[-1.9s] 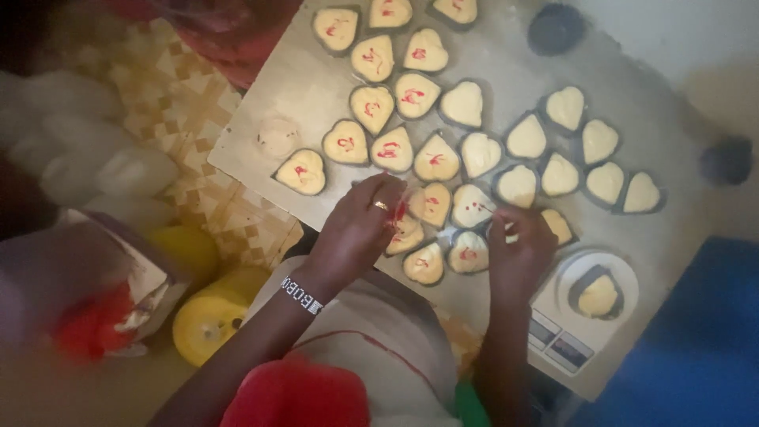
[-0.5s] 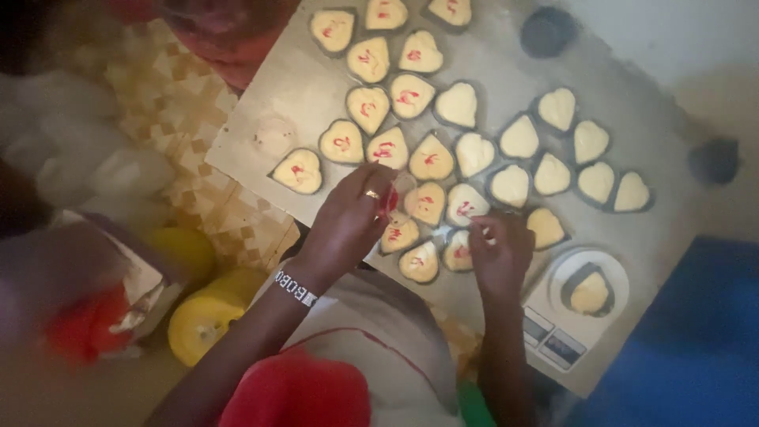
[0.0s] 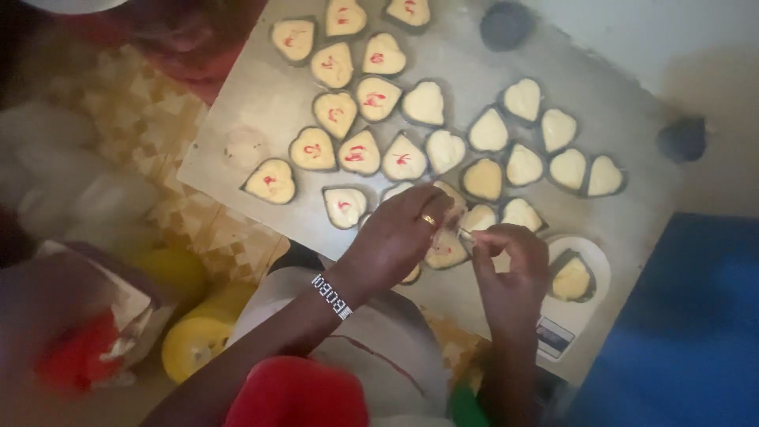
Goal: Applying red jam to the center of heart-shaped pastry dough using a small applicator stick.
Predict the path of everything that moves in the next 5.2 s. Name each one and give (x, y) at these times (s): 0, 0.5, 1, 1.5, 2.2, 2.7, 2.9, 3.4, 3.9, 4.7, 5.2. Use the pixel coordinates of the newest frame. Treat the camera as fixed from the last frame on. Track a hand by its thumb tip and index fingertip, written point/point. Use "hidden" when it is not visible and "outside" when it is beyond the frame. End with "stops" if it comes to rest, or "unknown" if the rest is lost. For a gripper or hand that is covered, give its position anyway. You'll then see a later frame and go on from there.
small clear cup of red jam: (448, 221) (443, 217) (397, 208) (400, 205) (378, 204) (374, 207) (377, 203) (378, 207) (380, 208) (428, 224) (457, 257)
thin applicator stick: (466, 232) (510, 239) (492, 233) (487, 230) (448, 208) (450, 207) (448, 212) (444, 210) (493, 231) (469, 260) (495, 269)
left hand: (442, 228)/(447, 202) (445, 228)/(447, 203) (379, 224)/(389, 185) (387, 222)/(396, 184) (368, 222)/(375, 181) (364, 224)/(372, 183) (364, 220)/(370, 182) (368, 226)/(375, 185) (370, 223)/(377, 183) (416, 233)/(427, 211) (457, 262)/(462, 235)
right hand: (478, 238)/(478, 231) (524, 247)/(526, 246) (509, 239)/(509, 238) (499, 232)/(500, 234) (455, 211)/(455, 210) (461, 211)/(459, 211) (456, 216)/(456, 217) (449, 212)/(449, 213) (509, 234)/(507, 236) (483, 268)/(485, 268) (518, 286)/(516, 283)

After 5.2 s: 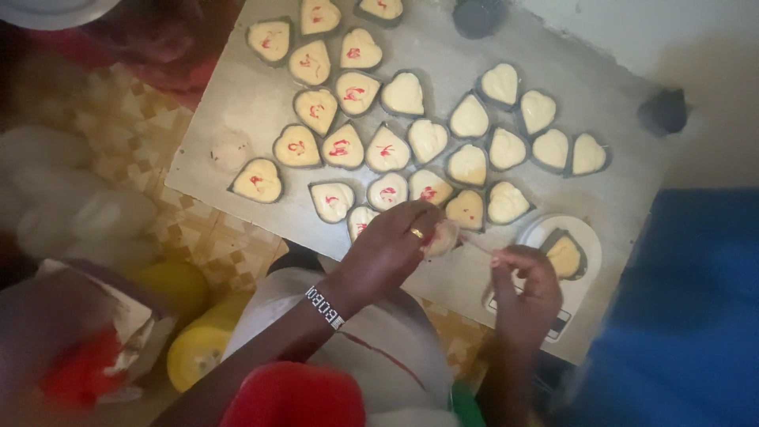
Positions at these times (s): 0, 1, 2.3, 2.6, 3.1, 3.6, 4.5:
small clear cup of red jam: (439, 236) (392, 219) (386, 188) (434, 196) (424, 189) (368, 195) (355, 185)
thin applicator stick: (478, 247) (473, 219) (493, 222) (450, 202) (492, 200) (473, 163) (481, 157)
left hand: (439, 241)/(442, 215) (390, 209)/(396, 192) (382, 187)/(381, 163) (441, 165)/(440, 162) (419, 202)/(426, 168) (356, 217)/(360, 177) (349, 202)/(348, 160)
right hand: (502, 261)/(499, 258) (484, 220)/(483, 223) (511, 228)/(511, 226) (465, 213)/(466, 210) (502, 198)/(505, 196) (491, 165)/(490, 165) (497, 160)/(493, 159)

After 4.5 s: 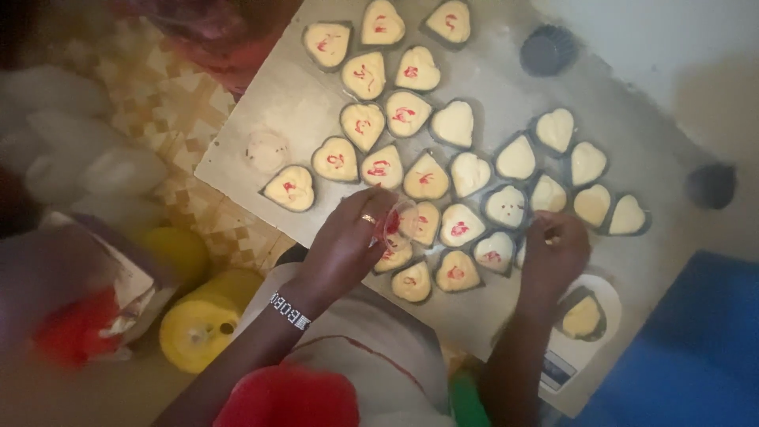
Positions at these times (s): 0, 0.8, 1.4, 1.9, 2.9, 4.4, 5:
small clear cup of red jam: (397, 222) (395, 217) (393, 217) (393, 218) (435, 218) (395, 203) (390, 201)
thin applicator stick: (528, 212) (513, 211) (517, 212) (517, 214) (479, 235) (478, 178) (485, 182)
left hand: (387, 237)/(395, 196) (382, 228)/(388, 188) (381, 230)/(387, 190) (383, 234)/(385, 189) (421, 230)/(434, 191) (391, 213)/(386, 167) (378, 213)/(384, 172)
right hand: (544, 219)/(541, 217) (522, 215)/(521, 217) (534, 217)/(530, 220) (528, 216)/(524, 221) (487, 247)/(496, 243) (492, 185)/(490, 183) (503, 190)/(501, 188)

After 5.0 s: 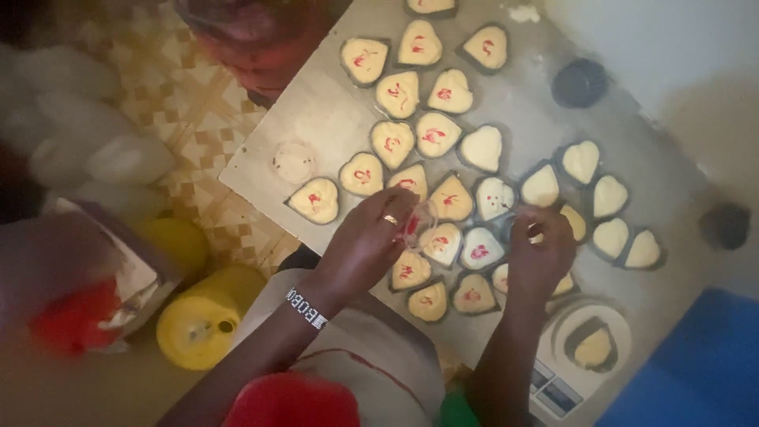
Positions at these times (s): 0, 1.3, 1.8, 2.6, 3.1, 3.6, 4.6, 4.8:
small clear cup of red jam: (417, 224) (408, 221) (402, 206) (451, 203) (447, 202) (410, 199) (398, 186) (399, 185)
thin applicator stick: (509, 209) (494, 208) (498, 207) (455, 219) (512, 177) (498, 152) (490, 151) (484, 145)
left hand: (403, 235)/(414, 195) (395, 235)/(404, 194) (391, 221)/(399, 178) (438, 217)/(454, 177) (427, 219)/(437, 181) (407, 219)/(410, 170) (387, 211)/(393, 167) (386, 212)/(392, 164)
right hand: (526, 218)/(524, 216) (500, 212)/(502, 210) (508, 211)/(508, 210) (465, 225)/(470, 220) (523, 176)/(523, 179) (513, 162)/(513, 157) (509, 150)/(510, 157) (499, 146)/(494, 151)

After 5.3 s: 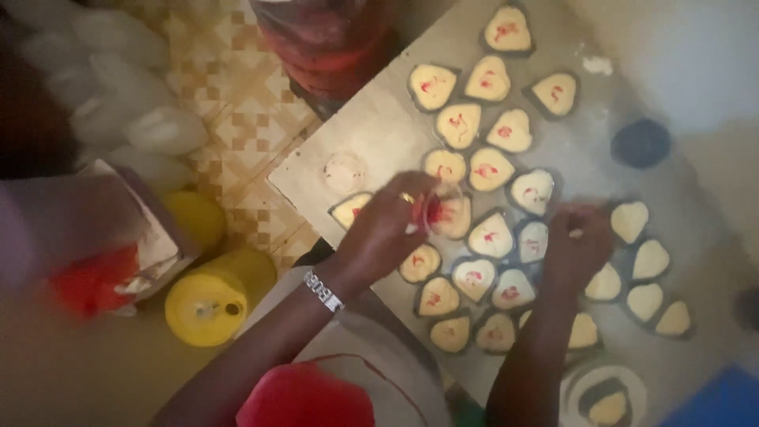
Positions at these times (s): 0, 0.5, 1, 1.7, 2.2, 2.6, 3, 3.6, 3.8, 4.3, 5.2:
small clear cup of red jam: (440, 210) (423, 189) (409, 185) (535, 349) (516, 372) outside outside outside outside outside outside
thin applicator stick: (547, 204) (538, 205) (554, 203) (553, 346) (515, 376) outside outside outside outside outside outside
left hand: (426, 229)/(435, 188) (427, 212)/(427, 163) (412, 206)/(404, 156) (524, 355)/(550, 325) (500, 374)/(544, 365) outside/(565, 407) outside outside outside outside outside/(598, 424)
right hand: (571, 214)/(567, 214) (554, 205)/(551, 212) (572, 215)/(573, 213) (571, 352)/(576, 350) (519, 385)/(519, 382) outside outside outside outside outside outside

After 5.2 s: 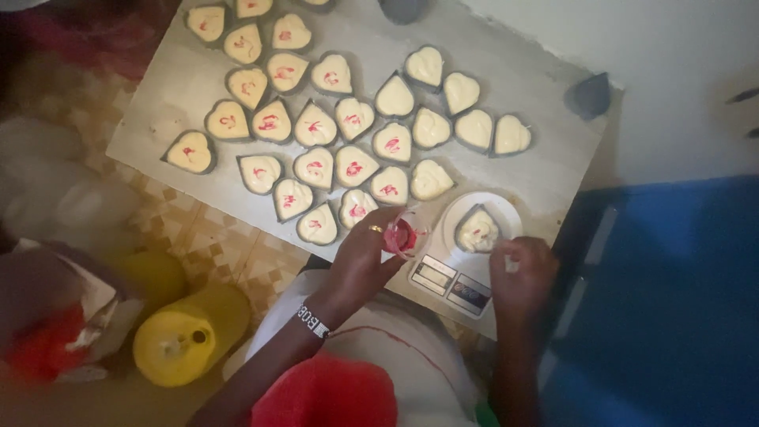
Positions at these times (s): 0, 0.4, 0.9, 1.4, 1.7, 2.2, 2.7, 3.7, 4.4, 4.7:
small clear cup of red jam: (404, 235) (403, 230) (400, 229) (396, 219) (427, 216) (420, 203) (344, 180) (333, 182) (340, 181) (341, 178)
thin applicator stick: (490, 246) (488, 240) (489, 243) (500, 248) (470, 234) (436, 204) (431, 175) stops
left hand: (416, 253)/(408, 210) (410, 248)/(404, 206) (407, 247)/(399, 207) (402, 240)/(397, 205) (425, 237)/(422, 217) (414, 218)/(421, 181) (348, 201)/(342, 160) (336, 198)/(327, 164) (336, 201)/(328, 181) (344, 194)/(330, 177)
right hand: (495, 244)/(505, 242) (492, 244)/(500, 244) (496, 244)/(502, 246) (508, 241)/(515, 247) (483, 246)/(491, 249) (454, 208)/(457, 208) (440, 177)/(443, 178) (449, 176)/(451, 177) (445, 168)/(446, 175) (438, 174)/(441, 179)

